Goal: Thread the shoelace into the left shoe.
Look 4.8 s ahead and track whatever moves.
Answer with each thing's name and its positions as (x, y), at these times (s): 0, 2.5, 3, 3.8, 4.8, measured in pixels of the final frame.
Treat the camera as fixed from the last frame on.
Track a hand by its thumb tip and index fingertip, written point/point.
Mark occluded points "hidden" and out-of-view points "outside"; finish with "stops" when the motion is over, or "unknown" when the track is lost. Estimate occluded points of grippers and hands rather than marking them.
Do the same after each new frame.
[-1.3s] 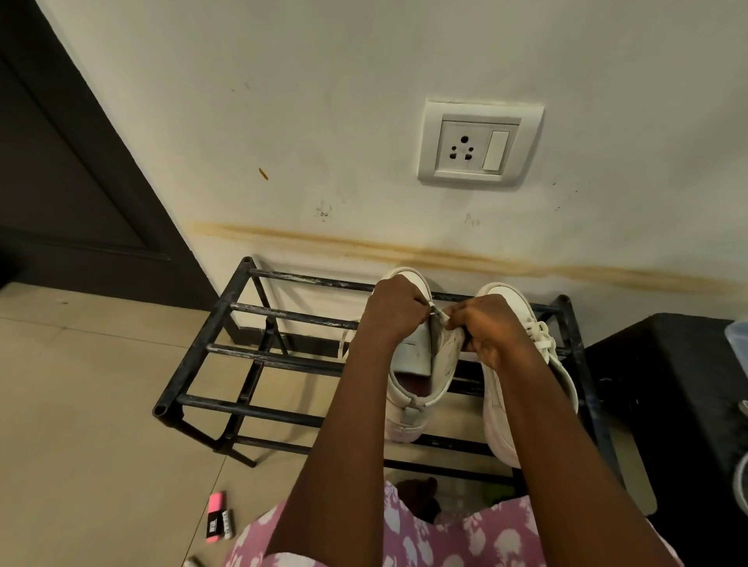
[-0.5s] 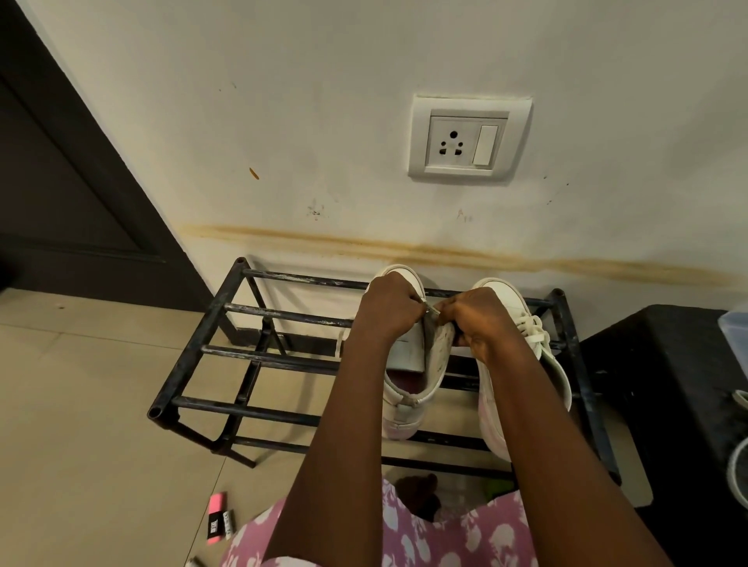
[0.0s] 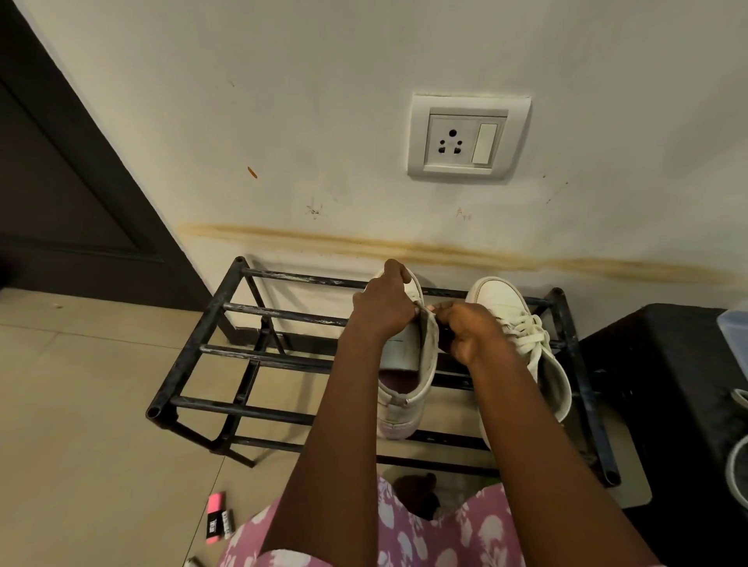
white shoelace: (428, 307) (466, 310) (436, 308) (418, 305) (415, 309)
left hand: (416, 310)/(407, 282) (378, 302)/(367, 324) (367, 305)/(382, 290) (390, 301)/(385, 291) (404, 305)/(410, 299)
right hand: (435, 322)/(428, 315) (629, 218)/(625, 198) (471, 279)/(459, 283) (446, 298)/(436, 298) (425, 313)/(421, 307)

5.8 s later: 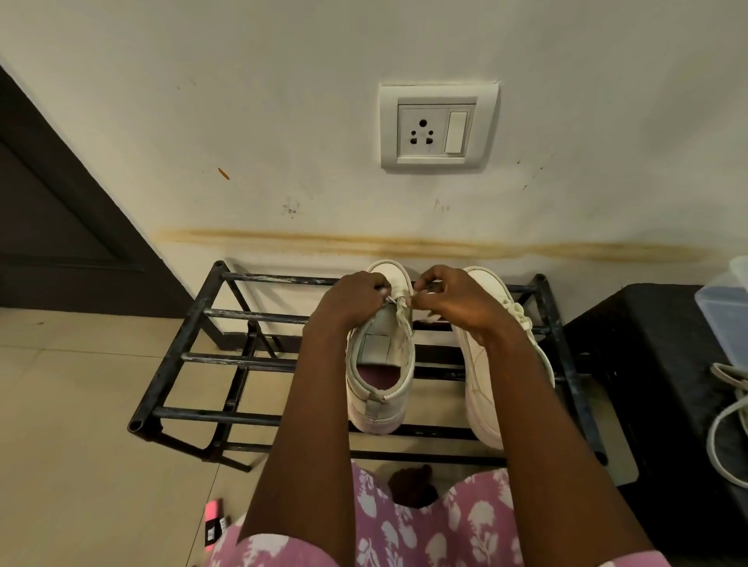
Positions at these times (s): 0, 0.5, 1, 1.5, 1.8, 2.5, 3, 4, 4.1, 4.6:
white shoelace: (400, 300) (404, 303) (407, 304) (390, 303) (389, 302) (376, 302) (341, 286) (416, 243) (415, 246) (406, 257)
left hand: (380, 289)/(385, 296) (380, 289)/(386, 292) (387, 296)/(392, 300) (366, 311)/(365, 311) (366, 306)/(366, 306) (348, 305)/(354, 306) (334, 254)/(351, 258) (318, 280)/(332, 287) (316, 287)/(332, 296) (399, 235)/(408, 219)
right hand: (408, 299)/(411, 293) (423, 298)/(414, 305) (434, 293)/(428, 296) (412, 303)/(416, 314) (420, 296)/(416, 298) (425, 291)/(421, 294) (355, 278)/(352, 277) (496, 187)/(494, 183) (496, 189)/(495, 187) (407, 231)/(408, 202)

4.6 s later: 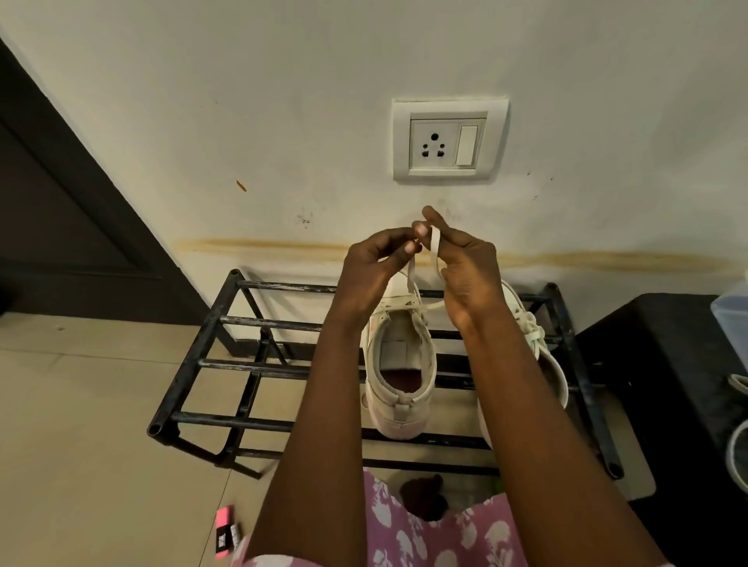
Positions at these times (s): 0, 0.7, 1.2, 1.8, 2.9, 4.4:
white shoelace: (418, 267) (404, 238) (398, 254) (406, 285) (421, 308) (442, 299)
left hand: (412, 245)/(421, 229) (310, 249)/(330, 251) (284, 256)/(303, 252) (401, 268)/(410, 262) (415, 313)/(407, 319) (406, 298)/(403, 305)
right hand: (420, 241)/(421, 212) (483, 216)/(482, 217) (504, 231)/(506, 227) (408, 261)/(411, 256) (437, 320)/(428, 319) (486, 283)/(474, 281)

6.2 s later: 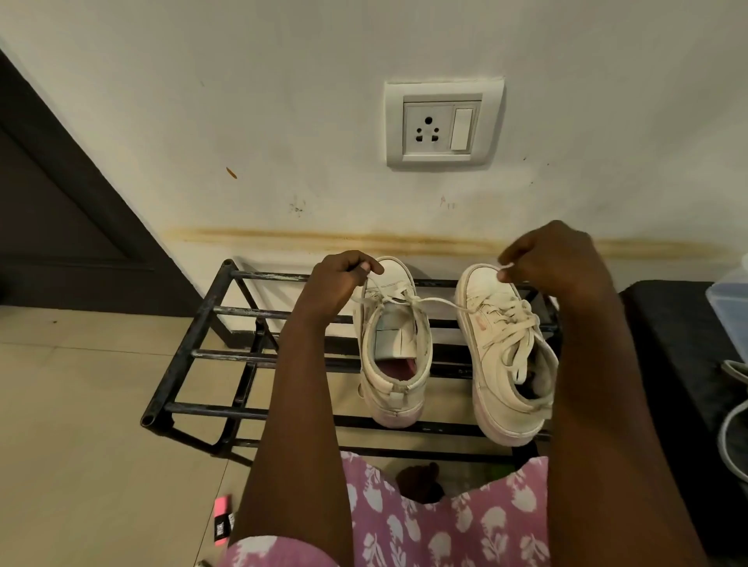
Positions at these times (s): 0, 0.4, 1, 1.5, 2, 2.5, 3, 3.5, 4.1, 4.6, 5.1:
white shoelace: (438, 300) (415, 300) (454, 301) (440, 311) (412, 293) (437, 282) (429, 308) (417, 297) (460, 277) (444, 317) (481, 262)
left hand: (363, 266)/(382, 272) (368, 269)/(385, 274) (374, 291)/(393, 287) (388, 282)/(402, 282) (404, 288)/(415, 280) (433, 266)/(442, 266) (423, 261)/(437, 264) (402, 288)/(418, 271) (446, 266)/(445, 259) (447, 244)/(454, 261) (460, 286)/(464, 292)
right hand: (498, 272)/(500, 260) (429, 306)/(423, 296) (538, 283)/(534, 291) (492, 307)/(487, 297) (425, 299)/(415, 289) (433, 256)/(435, 257) (459, 258)/(450, 257) (424, 295)/(416, 299) (471, 224)/(461, 225) (444, 248)/(436, 280) (494, 218)/(495, 219)

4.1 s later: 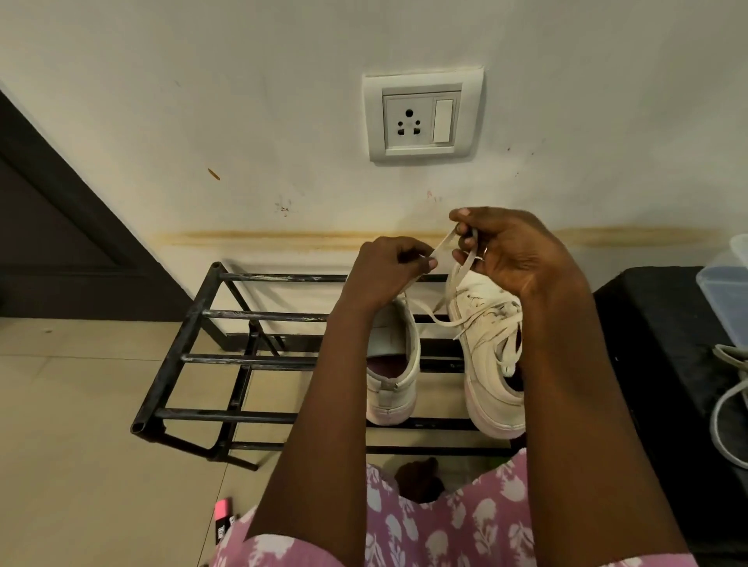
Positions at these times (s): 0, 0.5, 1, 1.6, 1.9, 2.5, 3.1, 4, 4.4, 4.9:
white shoelace: (448, 271) (433, 313) (469, 256) (470, 250) (481, 267) (476, 266) (498, 243) (431, 310) (385, 294) (370, 299)
left hand: (433, 261)/(433, 254) (434, 238)/(441, 255) (449, 281)/(453, 287) (471, 252)/(473, 257) (467, 297)/(463, 295) (466, 302)/(462, 298) (442, 335)/(435, 318) (386, 283)/(357, 306) (354, 306)/(354, 312) (347, 306)/(358, 311)
right hand: (456, 217)/(446, 219) (430, 243)/(424, 276) (480, 210)/(481, 211) (465, 199)/(474, 191) (486, 178)/(489, 175) (480, 183)/(482, 176) (534, 130)/(535, 120) (440, 202)/(431, 203) (375, 283)/(373, 276) (378, 292)/(374, 294)

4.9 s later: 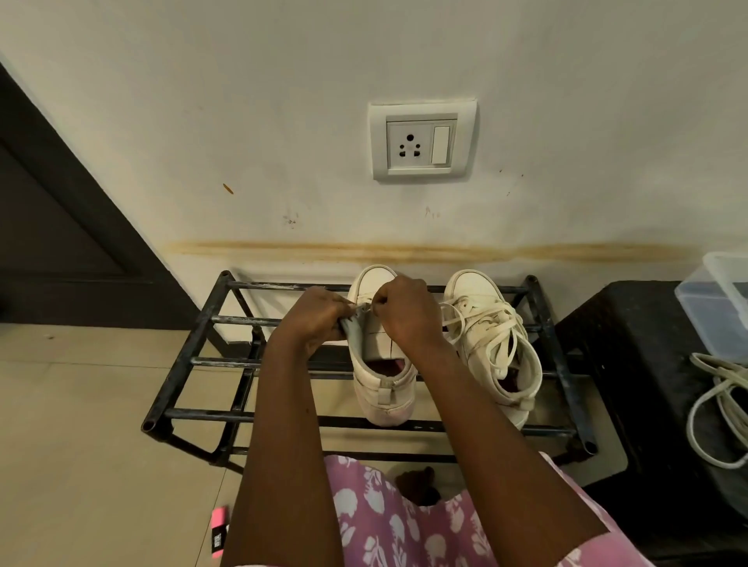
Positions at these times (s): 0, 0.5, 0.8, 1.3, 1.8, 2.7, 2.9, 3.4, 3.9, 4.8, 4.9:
white shoelace: (372, 306) (369, 306) (368, 305) (364, 300) (356, 312) (361, 304) (372, 309) (327, 299) (370, 304) stops
left hand: (350, 312)/(361, 317) (352, 311)/(361, 316) (361, 302)/(365, 311) (319, 284)/(330, 280) (344, 311)/(334, 335) (354, 310)/(354, 299) (352, 304)/(364, 301) (231, 280)/(240, 255) (321, 296)/(326, 285) (355, 316)/(358, 318) (348, 316)/(356, 320)
right hand: (380, 299)/(375, 301) (378, 299)/(370, 301) (375, 304)/(367, 298) (395, 333)/(400, 289) (410, 321)/(425, 297) (408, 322)/(420, 315) (407, 322)/(418, 314) (409, 323)/(422, 318) (400, 318)/(417, 318) (388, 309)/(384, 302) (388, 311)/(391, 297)

